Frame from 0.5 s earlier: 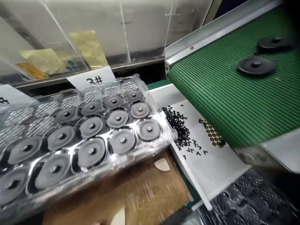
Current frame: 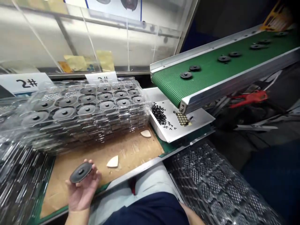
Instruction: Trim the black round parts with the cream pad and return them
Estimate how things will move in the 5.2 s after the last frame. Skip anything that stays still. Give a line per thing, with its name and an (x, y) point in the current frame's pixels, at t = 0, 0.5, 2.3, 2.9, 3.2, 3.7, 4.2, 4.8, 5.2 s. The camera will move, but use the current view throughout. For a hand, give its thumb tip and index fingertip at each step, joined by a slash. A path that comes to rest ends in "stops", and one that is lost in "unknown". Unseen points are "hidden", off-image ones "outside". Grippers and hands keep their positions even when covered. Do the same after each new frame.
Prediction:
black round plastic part: (81, 173) (96, 213) (114, 163) (83, 167) (88, 161) (99, 160) (113, 153) (112, 152) (101, 154)
cream wedge-shaped pad: (113, 162) (113, 162) (113, 162) (114, 161) (121, 160) (94, 146) (121, 158) (125, 151) (134, 160)
left hand: (67, 175)/(87, 158) (78, 221)/(97, 198) (105, 163)/(114, 156) (72, 170)/(81, 163) (80, 163)/(88, 156) (102, 155)/(107, 150) (111, 152)/(114, 146) (106, 152)/(110, 146) (94, 155)/(102, 148)

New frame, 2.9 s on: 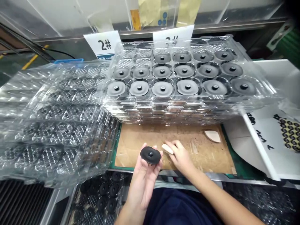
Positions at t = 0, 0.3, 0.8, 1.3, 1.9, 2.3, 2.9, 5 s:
black round plastic part: (150, 155) (157, 152) (178, 167) (200, 170) (194, 163) (177, 156) (172, 160) hidden
cream wedge-shaped pad: (168, 149) (183, 160) (174, 147) (212, 184) (207, 166) (190, 159) (176, 169) (202, 156)
left hand: (145, 158)/(145, 145) (153, 155)/(153, 142) (186, 167)/(182, 152) (207, 175)/(192, 151) (194, 167)/(185, 147) (174, 160)/(172, 143) (173, 162)/(169, 146) unknown
right hand: (168, 152)/(164, 144) (183, 159)/(179, 155) (192, 164)/(179, 158) (219, 179)/(208, 176) (216, 164)/(206, 160) (189, 162)/(186, 155) (181, 166)/(171, 163) (216, 172)/(193, 169)

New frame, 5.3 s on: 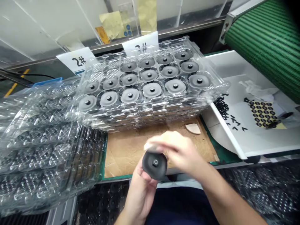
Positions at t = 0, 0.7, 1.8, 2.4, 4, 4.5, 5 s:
black round plastic part: hidden (140, 165) (163, 189) (154, 158) (100, 190) (128, 185) (182, 158)
cream wedge-shaped pad: (152, 148) (143, 177) hidden (174, 163) (135, 153) (137, 172) (178, 136)
right hand: (158, 153)/(147, 153) (138, 171)/(129, 173) (159, 174)/(144, 178) (173, 159)/(168, 156) (135, 154)/(131, 152) (145, 174)/(133, 168) (184, 143)/(169, 149)

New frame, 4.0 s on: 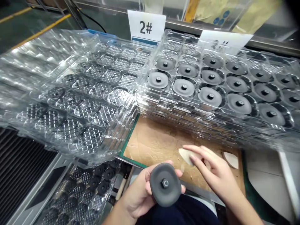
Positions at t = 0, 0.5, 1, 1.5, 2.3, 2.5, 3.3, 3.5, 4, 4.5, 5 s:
black round plastic part: (165, 184) (204, 200) (285, 208) (244, 186) (203, 163) (199, 155) (207, 159) (209, 160) (225, 177) (222, 180) (201, 160)
cream wedge-shaped pad: (187, 156) (237, 199) outside (268, 179) (220, 171) (206, 151) (214, 157) (209, 152) (239, 184) (229, 176) (225, 160)
left hand: (158, 190)/(173, 163) (197, 205)/(198, 171) outside/(266, 186) unknown
right hand: (189, 158)/(180, 152) (243, 205)/(230, 190) outside/(284, 193) outside/(284, 182) (217, 166)/(207, 159) (217, 161)/(206, 151) (230, 158)/(209, 158) (212, 156)/(203, 151) (261, 188)/(252, 185) (246, 179)/(234, 172) (225, 163)/(213, 153)

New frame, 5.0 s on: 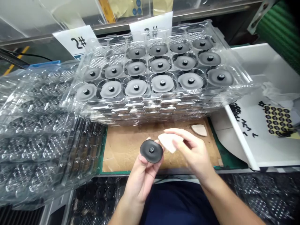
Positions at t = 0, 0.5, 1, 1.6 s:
black round plastic part: (151, 151) (147, 158) (150, 166) (159, 172)
cream wedge-shaped pad: (168, 142) (148, 168) (164, 143) (165, 147)
left hand: (145, 154)/(147, 137) (144, 160)/(150, 143) (134, 174)/(149, 148) (164, 187)/(143, 154)
right hand: (167, 145)/(160, 140) (153, 160)/(143, 160) (164, 139)/(157, 138) (174, 154)/(168, 152)

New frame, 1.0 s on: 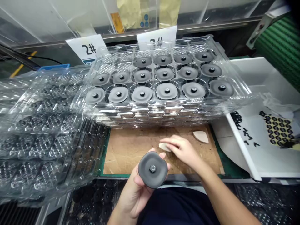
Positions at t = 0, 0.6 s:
black round plastic part: (153, 169) (161, 175)
left hand: (138, 176)/(151, 152) (165, 191)/(147, 157)
right hand: (166, 143)/(159, 142) (175, 158)/(169, 156)

